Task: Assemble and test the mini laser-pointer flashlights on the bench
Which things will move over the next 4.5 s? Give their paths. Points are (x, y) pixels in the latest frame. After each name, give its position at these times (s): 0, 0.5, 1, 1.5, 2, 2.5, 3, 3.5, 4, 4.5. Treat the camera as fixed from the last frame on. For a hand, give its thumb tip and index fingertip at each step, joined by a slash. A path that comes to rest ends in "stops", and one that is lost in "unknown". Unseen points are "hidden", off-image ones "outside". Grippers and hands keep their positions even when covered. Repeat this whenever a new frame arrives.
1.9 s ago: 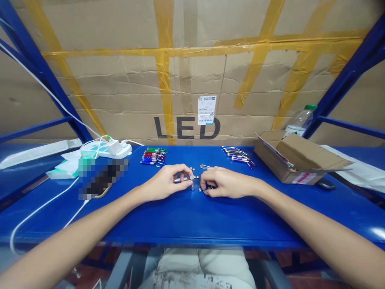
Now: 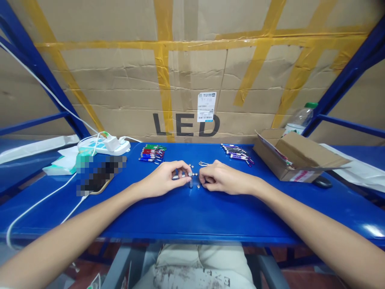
silver mini flashlight body: (191, 183) (191, 183) (191, 183) (191, 183) (191, 183) (191, 183) (191, 182) (191, 182) (191, 179) (189, 175)
button cell battery: (199, 186) (199, 186) (197, 185) (198, 186) (198, 183) (198, 176) (198, 166) (194, 174) stops
right hand: (206, 185)/(207, 187) (205, 188)/(207, 190) (199, 188)/(198, 189) (200, 187)/(203, 188) (199, 185)/(201, 187) (199, 177)/(202, 179) (200, 166)/(199, 165) (196, 175)/(191, 165) (195, 177)/(189, 159) (195, 176)/(188, 166)

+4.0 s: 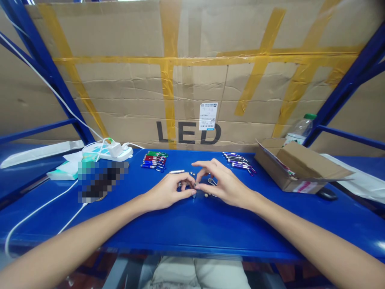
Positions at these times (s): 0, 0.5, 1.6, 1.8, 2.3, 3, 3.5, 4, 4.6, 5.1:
silver mini flashlight body: (193, 188) (191, 183) (189, 174) (187, 172) (190, 177) (191, 181) stops
button cell battery: hidden hidden hidden (201, 188) (203, 179) (197, 182) hidden hidden hidden hidden
left hand: (196, 191)/(195, 188) (195, 186)/(193, 184) (192, 179)/(192, 175) (191, 177)/(190, 173) (193, 183)/(192, 179) (194, 187)/(193, 184) (193, 183)/(195, 179) stops
right hand: (197, 186)/(192, 167) (198, 185)/(191, 175) (204, 182)/(200, 182) (208, 196)/(206, 195) (205, 182)/(202, 180) (200, 185)/(195, 180) (205, 176)/(202, 176) (211, 195)/(213, 196) (207, 194)/(212, 192) (210, 189)/(207, 191)

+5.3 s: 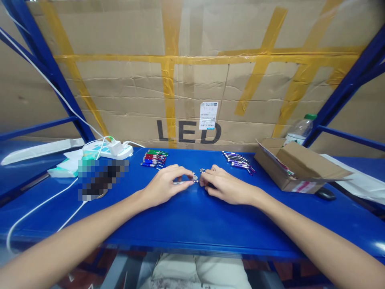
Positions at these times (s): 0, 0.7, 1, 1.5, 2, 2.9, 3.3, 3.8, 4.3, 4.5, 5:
button cell battery: hidden hidden hidden (202, 189) (201, 189) (202, 180) (198, 180) (197, 183) hidden hidden hidden
right hand: (208, 187)/(205, 189) (206, 189)/(206, 189) (206, 185)/(205, 190) (203, 189)/(206, 193) (201, 186)/(206, 193) (205, 180)/(207, 182) (201, 181)/(202, 182) (199, 183)/(199, 184) (201, 180)/(199, 181) (205, 172)/(203, 174) (216, 191)/(218, 193)

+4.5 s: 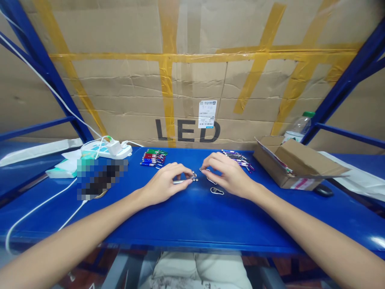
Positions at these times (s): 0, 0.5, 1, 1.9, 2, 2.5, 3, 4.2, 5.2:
silver flashlight end cap: hidden (210, 184) (207, 181) (198, 177) stops
right hand: (205, 171)/(203, 173) (216, 190)/(218, 191) (210, 185)/(211, 186) (201, 178)/(200, 179) (201, 178)/(201, 179) (196, 177)/(200, 180) (193, 177)/(198, 179) (195, 184)/(200, 184) (193, 179)/(199, 182)

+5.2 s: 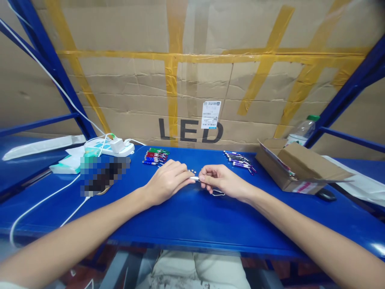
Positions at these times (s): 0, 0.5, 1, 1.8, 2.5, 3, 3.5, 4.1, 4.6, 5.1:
silver mini flashlight body: (194, 178) (193, 173) (193, 175) (192, 175) (188, 174) (189, 173) (188, 172) (189, 173) (192, 178) (191, 177)
silver carabiner clip: (218, 193) (218, 193) (218, 193) (218, 193) (216, 194) (210, 183) (205, 172) (201, 172) (201, 175) (199, 175)
silver flashlight end cap: (199, 178) (198, 172) (197, 175) (198, 175) (196, 174) (197, 173) (196, 171) (195, 171) (197, 178) (196, 178)
left hand: (193, 181)/(193, 176) (193, 174)/(194, 175) (195, 173)/(195, 180) (192, 178)/(194, 176) (193, 177)/(195, 174) (193, 175)/(194, 174) (192, 173)/(194, 173) (192, 176)/(194, 173) (194, 181)/(196, 176) (194, 182)/(195, 177)
right hand: (196, 179)/(201, 182) (201, 178)/(199, 175) (203, 177)/(198, 178) (197, 173)/(201, 179) (216, 200)/(220, 195) (209, 186)/(215, 182) (202, 178)/(208, 176) (202, 179)/(201, 173) (202, 179)/(198, 175) (202, 178)/(195, 176)

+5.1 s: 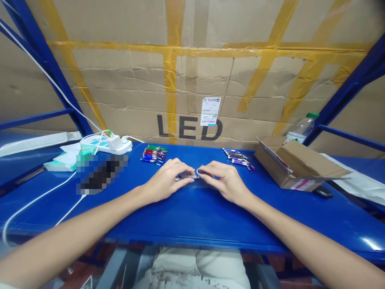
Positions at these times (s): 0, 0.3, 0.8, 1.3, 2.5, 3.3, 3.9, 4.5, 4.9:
silver mini flashlight body: (190, 175) (189, 175) (191, 173) (188, 167) (191, 192) (192, 196) stops
silver carabiner clip: (198, 173) (198, 172) (199, 171) (197, 169) (206, 191) (207, 199) (210, 201) stops
silver flashlight end cap: (196, 176) (195, 175) (196, 174) (193, 168) (200, 194) (202, 199) stops
left hand: (193, 179)/(194, 175) (193, 179)/(194, 175) (194, 176)/(193, 174) (190, 169)/(193, 168) (190, 195)/(190, 191) (190, 179)/(186, 180) (185, 180)/(183, 180) (189, 175)/(189, 173) (193, 179)/(192, 175)
right hand: (201, 175)/(194, 174) (203, 176)/(193, 174) (200, 172)/(194, 173) (200, 173)/(192, 170) (206, 194)/(210, 192) (206, 199)/(206, 196) (200, 183)/(189, 176) (201, 184)/(199, 186) (203, 178)/(204, 180)

